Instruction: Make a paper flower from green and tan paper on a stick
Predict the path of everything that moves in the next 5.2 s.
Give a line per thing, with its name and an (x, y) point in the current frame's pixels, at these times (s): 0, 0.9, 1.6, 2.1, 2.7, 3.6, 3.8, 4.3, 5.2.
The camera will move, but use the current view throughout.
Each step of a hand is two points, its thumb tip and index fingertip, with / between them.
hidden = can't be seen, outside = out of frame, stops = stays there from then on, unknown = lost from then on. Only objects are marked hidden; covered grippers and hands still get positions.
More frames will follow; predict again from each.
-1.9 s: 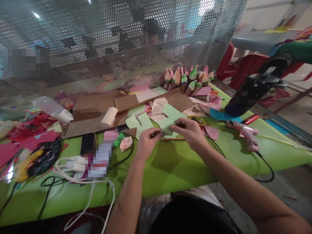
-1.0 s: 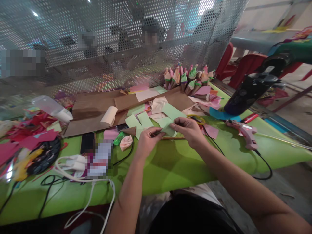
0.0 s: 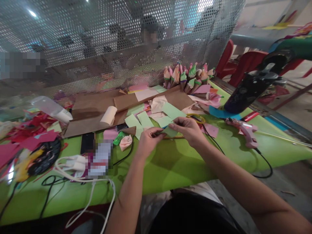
folded light green paper: (169, 129) (169, 129) (167, 126) (166, 125) (166, 124) (169, 122) (169, 122) (167, 126) (168, 127)
left hand: (167, 134)/(167, 131) (168, 134)/(166, 131) (168, 133)/(164, 130) (165, 132)/(162, 130) (164, 130)/(161, 126) (154, 125)/(151, 130) (149, 122)/(149, 133) (162, 130)/(162, 130) (165, 132)/(164, 132)

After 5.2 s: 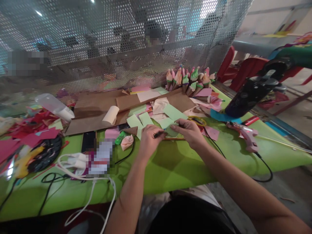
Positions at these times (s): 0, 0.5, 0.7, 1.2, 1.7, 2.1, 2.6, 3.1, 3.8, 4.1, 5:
left hand: (166, 132)/(166, 133) (166, 131)/(165, 133) (166, 131)/(165, 133) (164, 130)/(163, 133) (164, 131)/(163, 133) (162, 130)/(161, 132) (163, 132)/(162, 124) (166, 133)/(164, 127) (165, 131)/(161, 130) stops

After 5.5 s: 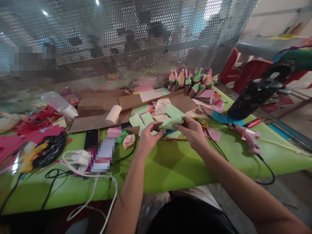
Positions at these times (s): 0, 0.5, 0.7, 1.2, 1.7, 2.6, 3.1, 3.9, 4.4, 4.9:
folded light green paper: (171, 123) (170, 125) (170, 125) (170, 127) (170, 126) (169, 124) (168, 123) (171, 129) stops
left hand: (167, 131)/(164, 125) (166, 131)/(165, 127) (166, 130)/(166, 129) (167, 130)/(166, 131) (167, 130)/(165, 131) (167, 131)/(164, 128) (163, 128)/(162, 127) (166, 131)/(165, 131) (146, 124)/(147, 119) (127, 133)/(124, 120)
right hand: (172, 126)/(175, 124) (172, 125)/(177, 128) (171, 126)/(176, 128) (172, 125)/(177, 129) (172, 124)/(177, 128) (169, 128)/(176, 131) (173, 123)/(174, 122) (171, 128)/(174, 127) stops

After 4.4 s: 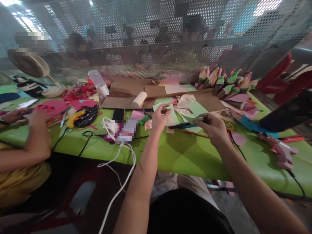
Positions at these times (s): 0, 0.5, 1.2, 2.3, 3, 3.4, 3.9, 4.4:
folded light green paper: (196, 120) (193, 121) (191, 120) hidden (183, 116) stops
small brown paper cone: (146, 120) (146, 114) (147, 106) (172, 117) (159, 111) (163, 121) (172, 139) (176, 138)
left hand: (169, 111)/(170, 107) (148, 116)/(148, 105) (149, 108)/(143, 96) (181, 125)/(179, 114) (163, 111)/(164, 108) (169, 120)/(167, 122) (174, 139)/(172, 134) (167, 143)/(169, 128)
right hand: (193, 122)/(196, 119) (193, 122)/(194, 120) (189, 122)/(190, 122) (175, 118)/(174, 119) (186, 98)/(182, 92) (188, 112)/(184, 110) (164, 112)/(159, 112) (138, 103)/(130, 104)

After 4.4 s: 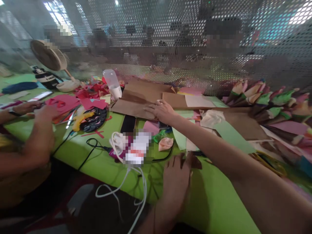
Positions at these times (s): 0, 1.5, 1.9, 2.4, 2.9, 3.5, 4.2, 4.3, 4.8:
small brown paper cone: (194, 161) hidden hidden hidden hidden hidden hidden hidden (189, 166)
tan tissue paper roll: (159, 108) (178, 163) (175, 163) (179, 155) (180, 146) (173, 154) (181, 159) (180, 158) (179, 154)
left hand: (187, 172)/(191, 152) (171, 148)/(176, 146) (170, 147)/(173, 145) (184, 154)/(170, 143) (184, 147)/(171, 134) (164, 146)/(168, 135) (172, 142)/(177, 138) (172, 141)/(176, 138) (179, 143)/(174, 136)
right hand: (154, 112)/(145, 111) (267, 106)/(257, 111) (216, 160)/(208, 132) (224, 205)/(233, 226) (189, 171)/(187, 150) (187, 142)/(187, 130) (237, 116)/(239, 121) (233, 119)/(238, 121) (210, 145)/(204, 133)

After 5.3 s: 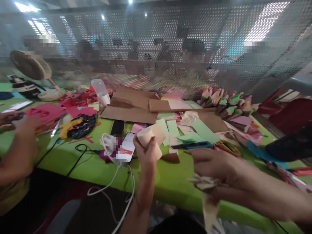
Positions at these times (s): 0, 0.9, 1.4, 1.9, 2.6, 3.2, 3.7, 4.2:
tan tissue paper roll: (149, 140) (154, 109) stops
crumpled tan tissue sheet: (207, 193) (160, 112) (166, 130) (168, 120) (171, 125) (178, 132) (178, 140) (174, 136)
left hand: (159, 136)/(146, 132) (154, 141)/(150, 136) (169, 140)/(158, 130) (163, 141)/(154, 132) (166, 140)/(161, 133) (169, 131)/(171, 123) (174, 134)/(172, 131) (169, 139)/(174, 141)
right hand: (191, 170)/(195, 182) (158, 118)/(156, 108) (163, 120)/(165, 120) (170, 102)/(169, 104) (181, 128)/(178, 125) (183, 121)/(176, 120) (187, 127)/(180, 128) (179, 131)/(178, 131)

